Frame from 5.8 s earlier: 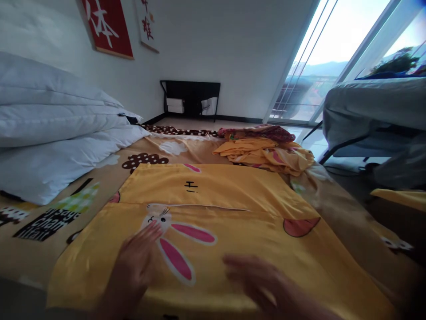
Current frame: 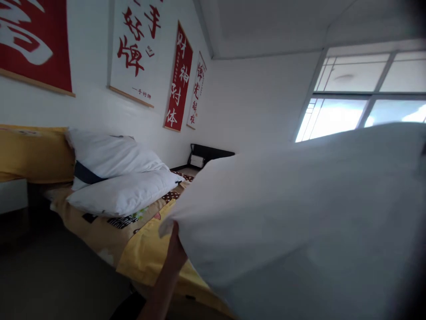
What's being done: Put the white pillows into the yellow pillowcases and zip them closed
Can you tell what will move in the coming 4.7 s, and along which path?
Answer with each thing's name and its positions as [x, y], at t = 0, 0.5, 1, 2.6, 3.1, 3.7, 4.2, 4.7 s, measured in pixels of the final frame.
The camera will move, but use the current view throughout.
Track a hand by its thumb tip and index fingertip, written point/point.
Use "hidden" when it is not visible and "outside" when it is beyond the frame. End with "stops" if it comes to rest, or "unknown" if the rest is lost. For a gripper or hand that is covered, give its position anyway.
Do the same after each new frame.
yellow bunny-print pillowcase: [152, 249] [152, 249] [152, 249] [152, 249] [200, 236] [186, 242] [182, 239] [188, 241]
white pillow: [306, 227] [276, 237] [248, 247] hidden [272, 220] [260, 241] [260, 243] [272, 251]

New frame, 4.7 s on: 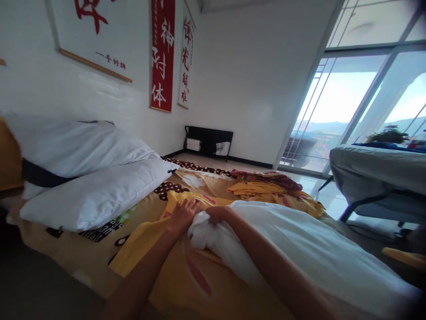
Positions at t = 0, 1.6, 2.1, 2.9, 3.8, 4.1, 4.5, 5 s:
yellow bunny-print pillowcase: [181, 267] [186, 297] [167, 256] [192, 239] [197, 271] [183, 257] [191, 276] [204, 312]
white pillow: [293, 253] [316, 275] [296, 272] [300, 268] [305, 265] [294, 258] [285, 252] [300, 287]
left hand: [193, 212]/[199, 204] [202, 249]/[205, 250] [201, 238]/[203, 229] [213, 221]/[218, 215] [199, 205]/[195, 210] [210, 277]/[206, 270] unknown
right hand: [201, 216]/[204, 213] [201, 262]/[197, 257] [217, 228]/[217, 219] [208, 217]/[208, 209] [237, 244]/[220, 233] [229, 244]/[213, 238] [214, 230]/[205, 226] outside/[236, 309]

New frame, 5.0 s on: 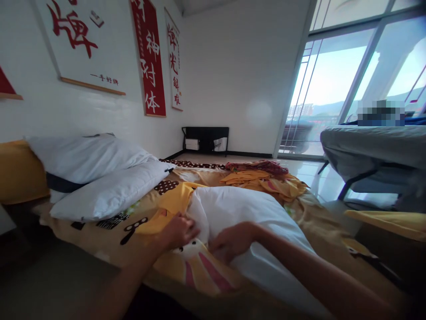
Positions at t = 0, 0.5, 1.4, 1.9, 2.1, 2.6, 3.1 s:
yellow bunny-print pillowcase: [176, 244] [169, 217] [167, 244] [170, 247] [167, 221] [170, 215] [179, 221]
white pillow: [253, 236] [252, 246] [260, 236] [268, 248] [263, 251] [271, 249] [275, 262]
left hand: [199, 229]/[191, 232] [191, 243]/[190, 246] [174, 199]/[175, 197] [192, 189]/[191, 189] [201, 195]/[203, 193] [219, 201]/[217, 199] [223, 229]/[221, 231]
right hand: [222, 258]/[210, 255] [209, 213]/[210, 201] [216, 230]/[201, 218] [187, 251]/[183, 248] [186, 255]/[183, 252] [199, 222]/[199, 223] [225, 246]/[219, 237]

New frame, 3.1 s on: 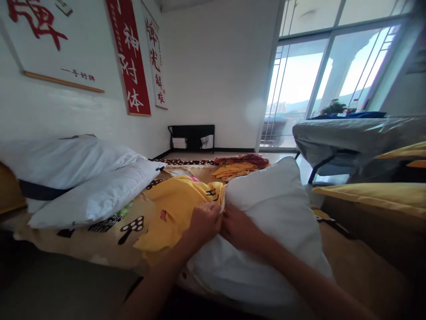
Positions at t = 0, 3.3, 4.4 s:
yellow bunny-print pillowcase: [178, 212] [175, 169] [165, 201]
white pillow: [263, 233] [266, 189] [211, 181]
left hand: [219, 213]/[217, 216] [146, 152]/[138, 157] [189, 198]/[183, 199]

